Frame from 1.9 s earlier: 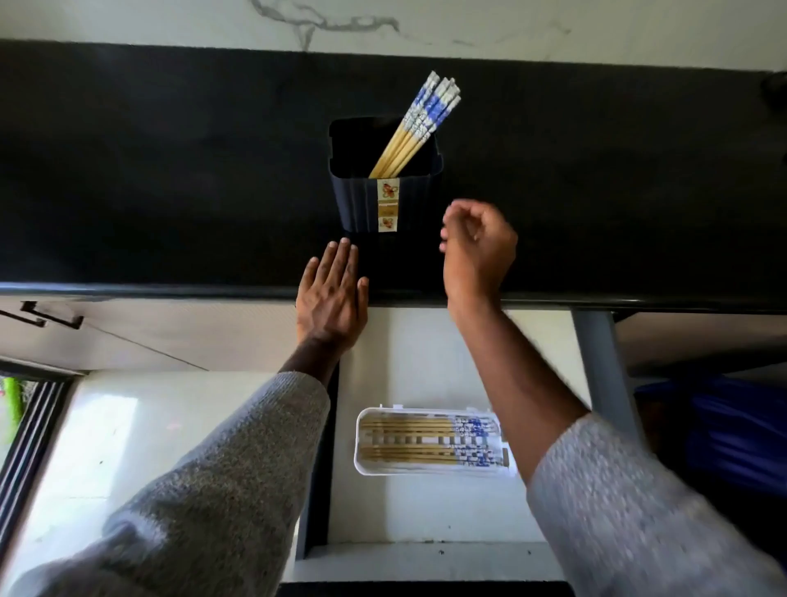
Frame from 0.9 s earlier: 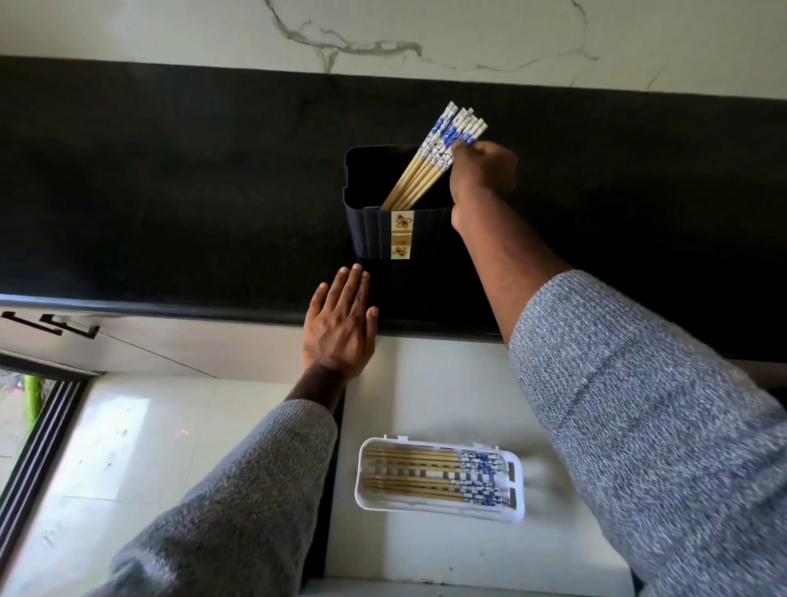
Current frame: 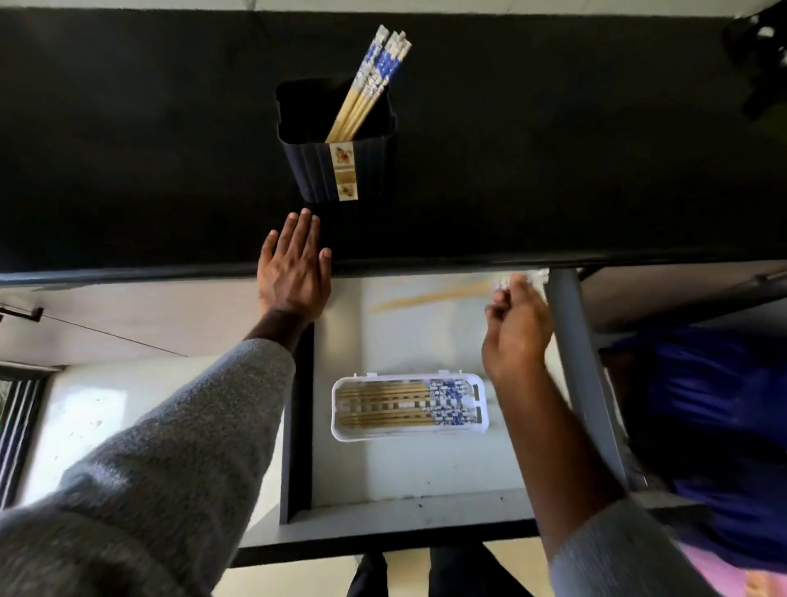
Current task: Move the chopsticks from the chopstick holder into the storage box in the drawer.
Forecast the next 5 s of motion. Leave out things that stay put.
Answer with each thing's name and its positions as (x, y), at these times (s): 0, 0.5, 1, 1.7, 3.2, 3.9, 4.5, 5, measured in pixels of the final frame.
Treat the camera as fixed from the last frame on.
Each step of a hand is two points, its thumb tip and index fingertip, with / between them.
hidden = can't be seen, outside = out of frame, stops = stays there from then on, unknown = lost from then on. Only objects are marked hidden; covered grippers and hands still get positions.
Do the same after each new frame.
pair of blue-patterned wooden chopsticks: (459, 292) (411, 404) (400, 397) (400, 397) (400, 397) hidden hidden hidden
pair of blue-patterned wooden chopsticks: hidden hidden hidden (372, 93) (396, 75) (431, 389) (409, 402) (401, 402)
right hand: (511, 281)/(507, 280) (455, 391)/(452, 393) (432, 323)/(429, 319) (384, 75)/(391, 88) (427, 34)/(419, 48) (483, 371)/(479, 378) (445, 375)/(442, 381) (419, 147)/(423, 155)

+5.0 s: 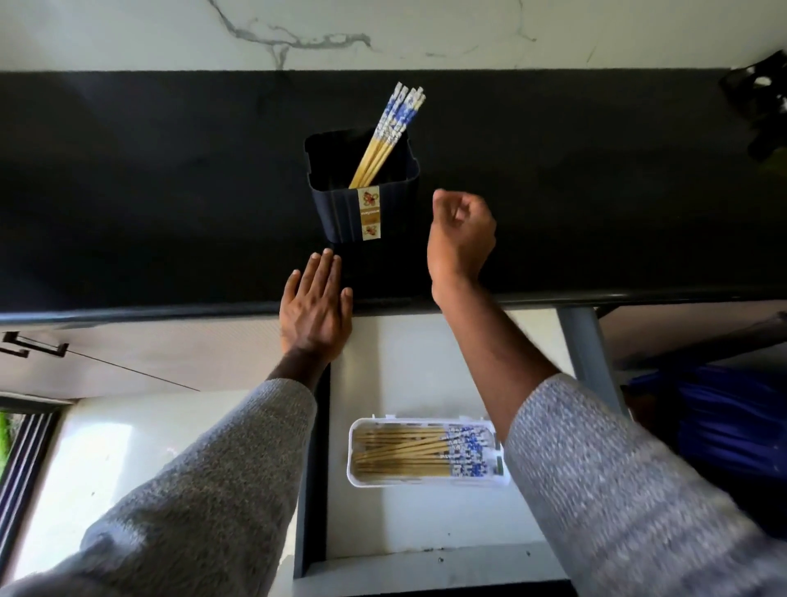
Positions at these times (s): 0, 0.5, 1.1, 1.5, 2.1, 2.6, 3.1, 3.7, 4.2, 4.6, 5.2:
pair of blue-patterned wooden chopsticks: hidden (391, 141) (398, 103) (423, 59) (457, 463) (430, 448) (425, 442) (425, 442) (425, 442) (425, 442) hidden
pair of blue-patterned wooden chopsticks: hidden hidden hidden hidden (391, 136) (391, 136) (391, 136) (390, 136) (387, 137) (388, 135) (449, 139)
right hand: (439, 194)/(442, 201) (401, 116)/(402, 127) (411, 69)/(405, 75) (435, 74)/(432, 66) (417, 475)/(405, 469) (384, 461)/(377, 454) (414, 314)/(411, 312) (399, 112)/(401, 127) (395, 110)/(394, 121) (393, 106)/(394, 116) (497, 111)/(487, 117)

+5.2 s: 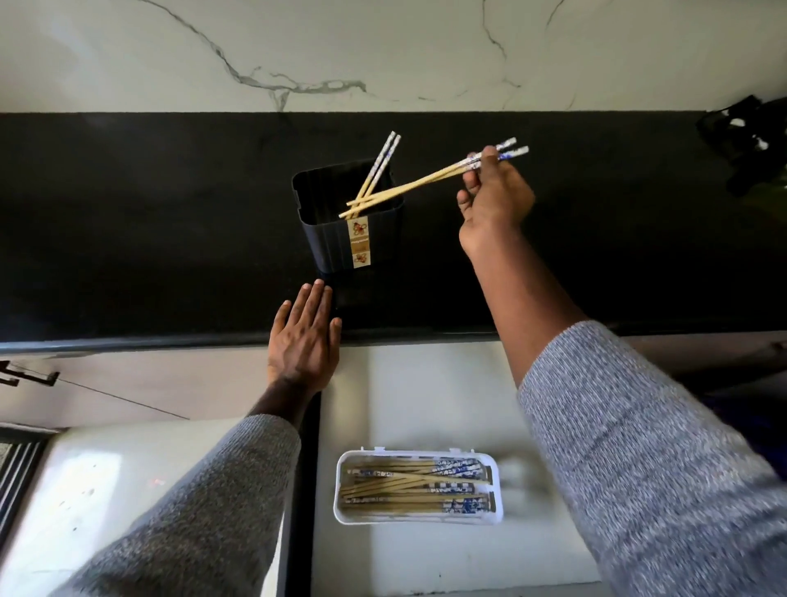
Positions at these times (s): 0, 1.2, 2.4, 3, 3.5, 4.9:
white plastic storage box: (418, 487) (418, 487) (418, 487) (418, 487) (418, 487) (432, 443)
pair of blue-patterned wooden chopsticks: (434, 179) (419, 476) hidden hidden hidden hidden
pair of blue-patterned wooden chopsticks: (375, 172) (375, 172) (369, 175) (407, 200) (425, 481) hidden
left hand: (335, 318)/(323, 290) (335, 318)/(322, 288) (332, 317)/(321, 289) (334, 318)/(323, 289) (336, 319)/(323, 290) (355, 436)/(359, 430)
right hand: (479, 153)/(470, 159) (449, 471)/(446, 484) (373, 149)/(373, 157) (461, 168)/(456, 172) (478, 464)/(477, 474) (516, 447)/(511, 441)

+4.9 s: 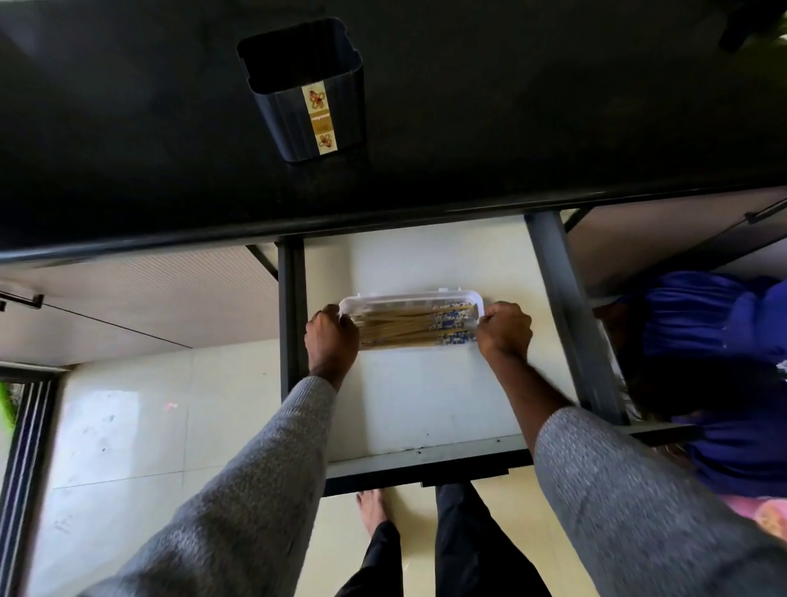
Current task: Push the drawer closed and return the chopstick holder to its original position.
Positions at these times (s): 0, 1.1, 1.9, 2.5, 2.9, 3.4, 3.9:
white plastic storage box: (412, 320) (428, 338) (428, 338) hidden hidden hidden hidden
kitchen drawer: (430, 351) (451, 353) (433, 293) (423, 253) (419, 243) (426, 228) (426, 228)
left hand: (339, 321)/(343, 318) (441, 530)/(442, 480) (437, 413)/(444, 362) (413, 290)/(425, 245) (415, 285)/(424, 240) (359, 226)/(353, 249) (245, 60)/(266, 84)
right hand: (492, 320)/(488, 316) (501, 507)/(491, 480) (472, 403)/(460, 357) (444, 285)/(438, 244) (446, 277)/(437, 239) (414, 240)/(413, 244) (367, 56)/(367, 61)

